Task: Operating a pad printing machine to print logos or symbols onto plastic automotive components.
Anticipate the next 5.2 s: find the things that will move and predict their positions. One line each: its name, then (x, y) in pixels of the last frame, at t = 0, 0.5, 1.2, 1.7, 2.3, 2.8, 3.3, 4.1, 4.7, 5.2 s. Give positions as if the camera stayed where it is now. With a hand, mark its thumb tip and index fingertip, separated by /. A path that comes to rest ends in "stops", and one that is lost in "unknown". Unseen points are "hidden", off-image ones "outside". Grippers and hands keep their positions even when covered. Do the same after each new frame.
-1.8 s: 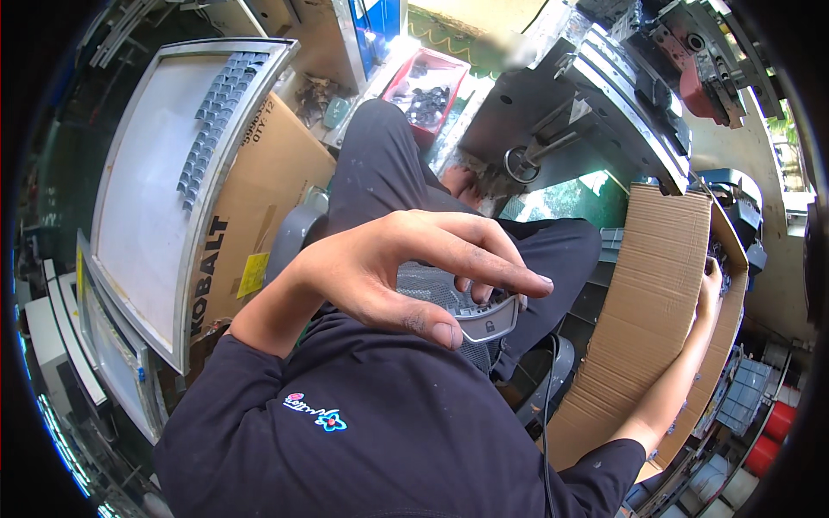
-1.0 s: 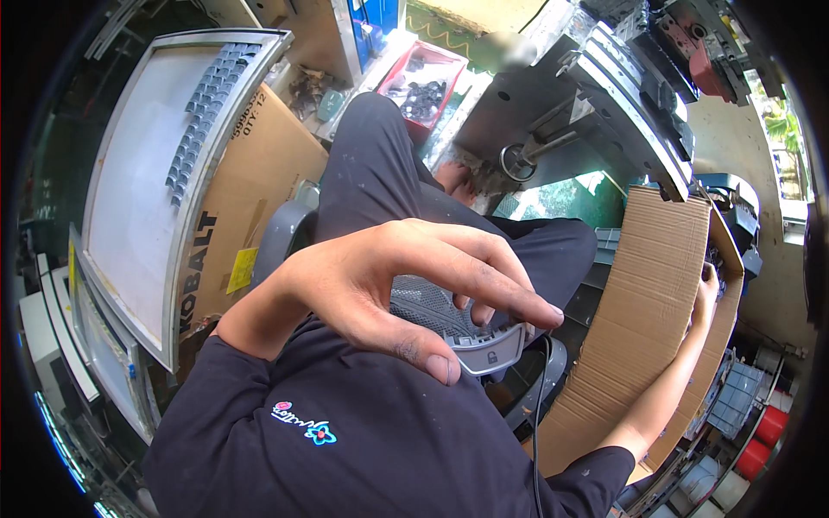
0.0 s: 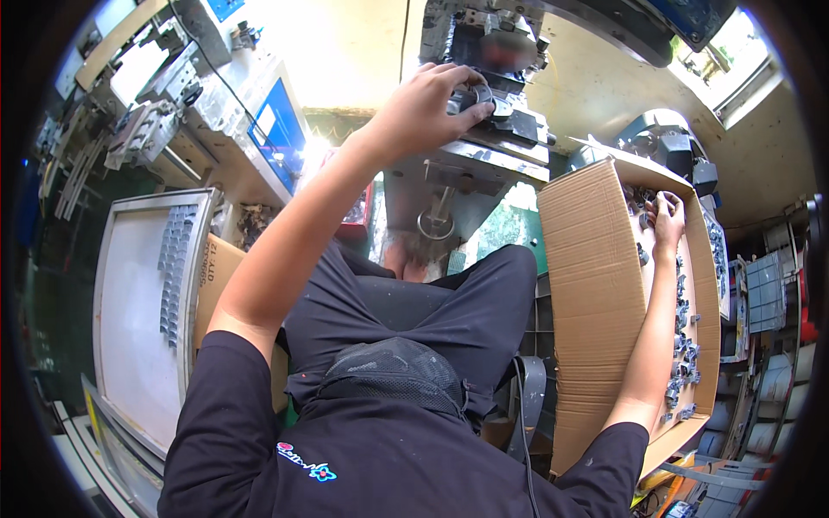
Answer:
gray plastic button with lock symbol: (481, 96) (487, 100) (484, 97) (469, 94) (475, 95) (485, 96) (487, 94) (325, 319) (308, 362) (298, 373)
gray plastic button with lock symbol: hidden (502, 108) (502, 108) (502, 108) (502, 108) (503, 107) (503, 105) (352, 320) (326, 367) (319, 384)
gray plastic button with lock symbol: hidden hidden hidden hidden hidden (652, 186) (551, 110) hidden hidden hidden
left hand: (487, 109)/(480, 80) (494, 123)/(486, 88) (497, 120)/(485, 86) (480, 115)/(472, 86) (484, 117)/(477, 92) (494, 120)/(489, 94) (496, 120)/(492, 90) (337, 349)/(342, 294) (316, 388)/(315, 338) (312, 406)/(310, 351)
right hand: (660, 194)/(661, 193) (655, 190)/(657, 191) (653, 192)/(656, 192) (656, 192)/(656, 190) (655, 194)/(654, 192) (648, 187)/(651, 186) (556, 132)/(558, 116) (533, 105)/(530, 96) (528, 132)/(528, 108) (530, 140)/(533, 113)

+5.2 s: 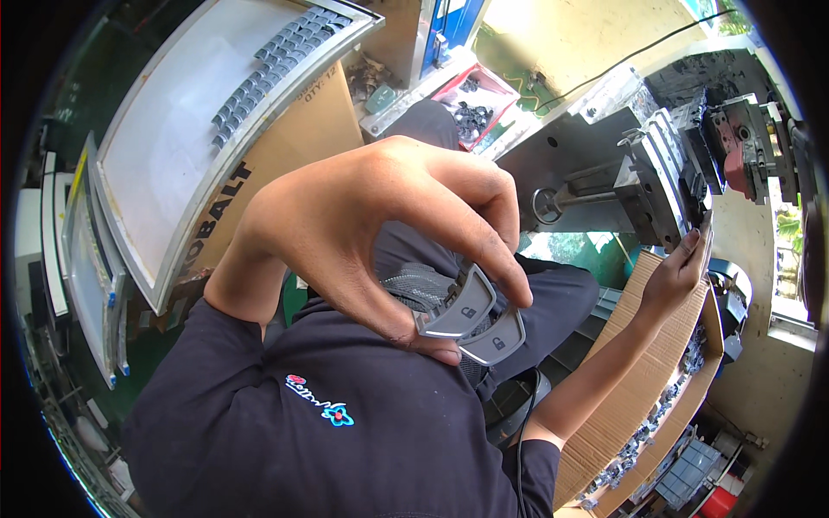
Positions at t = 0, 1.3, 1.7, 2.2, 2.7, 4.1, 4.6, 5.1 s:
gray plastic button with lock symbol: (462, 306) (548, 263) (643, 236) (699, 169) (692, 158) (714, 207) (711, 228) (256, 36)
gray plastic button with lock symbol: (496, 339) (575, 281) (634, 291) (699, 263) (692, 239) (705, 346) (710, 377) (724, 373)
left hand: (443, 349)/(516, 298) (531, 294)/(582, 254) (629, 286)/(662, 241) (701, 200)/(703, 169) (699, 190)/(689, 159) (664, 275)/(704, 234) (681, 262)/(704, 234) (265, 37)/(255, 30)
right hand: (695, 234)/(707, 216) (535, 303)/(586, 258) (603, 304)/(644, 281) (678, 269)/(704, 262) (676, 247)/(698, 238) (695, 357)/(709, 330) (697, 396)/(712, 368) (706, 403)/(717, 373)

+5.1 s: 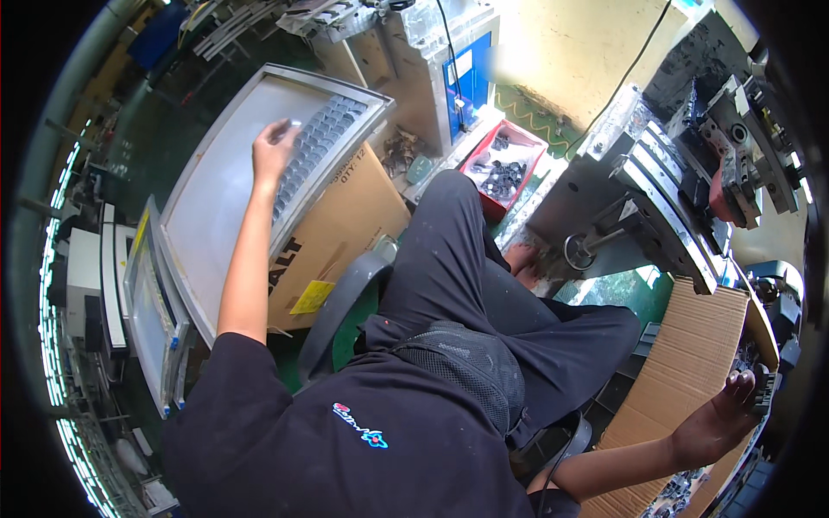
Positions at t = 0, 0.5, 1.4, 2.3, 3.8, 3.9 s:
gray plastic button with lock symbol: (294, 126) (292, 149) hidden hidden hidden hidden
gray plastic button with lock symbol: (764, 391) (759, 387) (752, 360) (719, 233) (711, 233) (708, 228)
gray plastic button with lock symbol: hidden hidden hidden (719, 210) (624, 173) (555, 181)
left hand: (301, 127)/(292, 119) (297, 155)/(287, 154) (275, 146)/(273, 147) (700, 217)/(703, 184) (642, 176)/(638, 147) (550, 199)/(559, 164)
right hand: (747, 429)/(756, 393) (745, 425)/(752, 392) (740, 392)/(753, 360) (716, 231)/(722, 215) (697, 230)/(716, 212) (695, 240)/(720, 223)

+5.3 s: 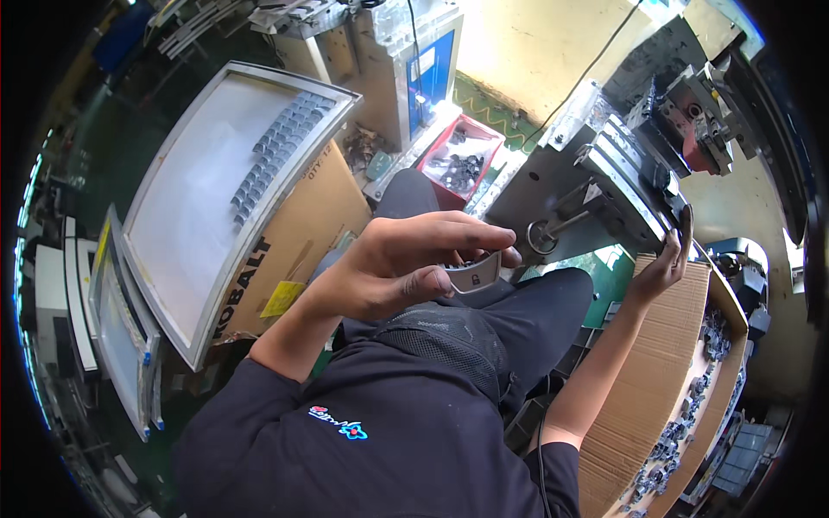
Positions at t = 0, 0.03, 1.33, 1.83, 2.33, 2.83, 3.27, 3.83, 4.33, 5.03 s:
gray plastic button with lock symbol: (474, 275) (472, 275) (451, 254) (458, 286) (463, 302) (459, 304) (381, 183) (237, 156) (247, 158) (253, 163)
left hand: (448, 287)/(500, 234) (446, 287)/(498, 234) (422, 284)/(467, 215) (431, 343)/(458, 245) (430, 360)/(466, 262) (424, 363)/(457, 265) (380, 219)/(365, 167) (243, 154)/(230, 152) (253, 160)/(245, 156) (250, 155)/(252, 159)
right hand: (674, 238)/(686, 212) (674, 238)/(686, 212) (679, 243)/(683, 226) (678, 240)/(682, 221) (680, 242)/(688, 219) (680, 243)/(686, 221) (680, 246)/(683, 228) (681, 246)/(680, 231) (682, 247)/(678, 232) (679, 243)/(687, 220)

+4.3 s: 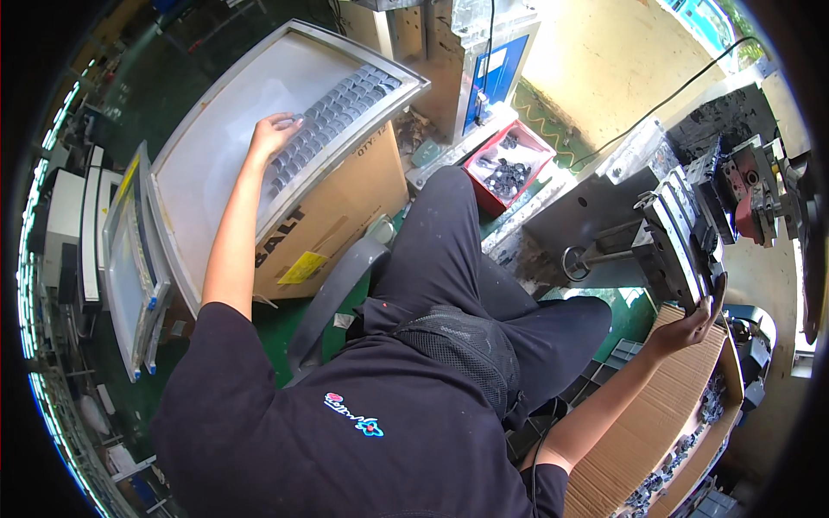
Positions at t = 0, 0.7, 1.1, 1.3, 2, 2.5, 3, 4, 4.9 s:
gray plastic button with lock symbol: (297, 119) (301, 125) (301, 124) (301, 125) (296, 125) (290, 113) (367, 102) (548, 326) (536, 314)
left hand: (303, 123)/(294, 116) (300, 117)/(301, 121) (298, 118)/(300, 120) (298, 120)/(301, 121) (289, 122)/(290, 123) (283, 118)/(278, 114) (344, 104)/(354, 91) (523, 318)/(537, 296) (516, 308)/(525, 291)
right hand: (707, 308)/(706, 292) (706, 305)/(718, 284) (709, 305)/(708, 288) (708, 305)/(708, 289) (707, 305)/(712, 289) (707, 305)/(713, 289) (705, 305)/(707, 290) (552, 353)/(584, 339) (550, 338)/(566, 331)

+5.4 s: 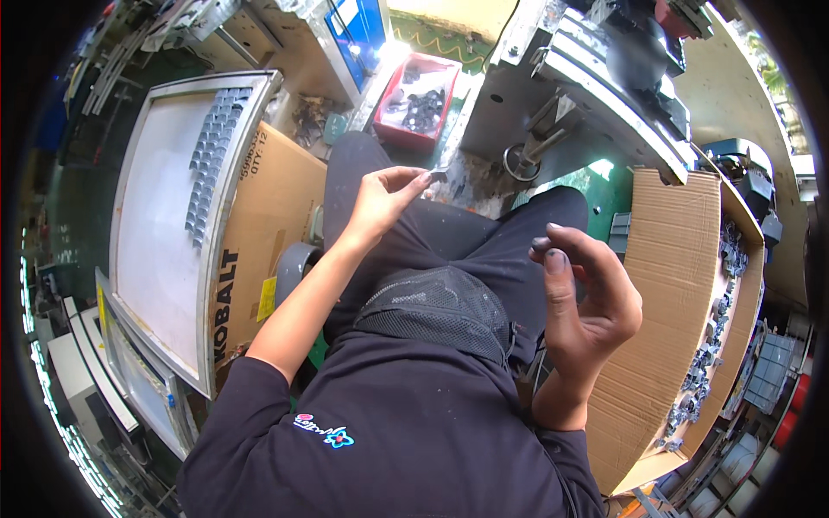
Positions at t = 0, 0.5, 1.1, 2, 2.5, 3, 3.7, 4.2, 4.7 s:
left hand: (426, 177)/(428, 173) (432, 192)/(428, 180) (442, 237)/(507, 259) (490, 328)/(521, 285) (501, 302)/(514, 288) (505, 303)/(521, 290) (494, 294)/(523, 293) (497, 292)/(519, 297) (498, 308)/(523, 302)
right hand: (546, 253)/(554, 232) (592, 264)/(596, 247) (560, 253)/(546, 246) (495, 302)/(511, 261) (485, 294)/(508, 267) (490, 290)/(514, 268) (498, 298)/(510, 274) (486, 313)/(507, 276) (492, 307)/(510, 282)

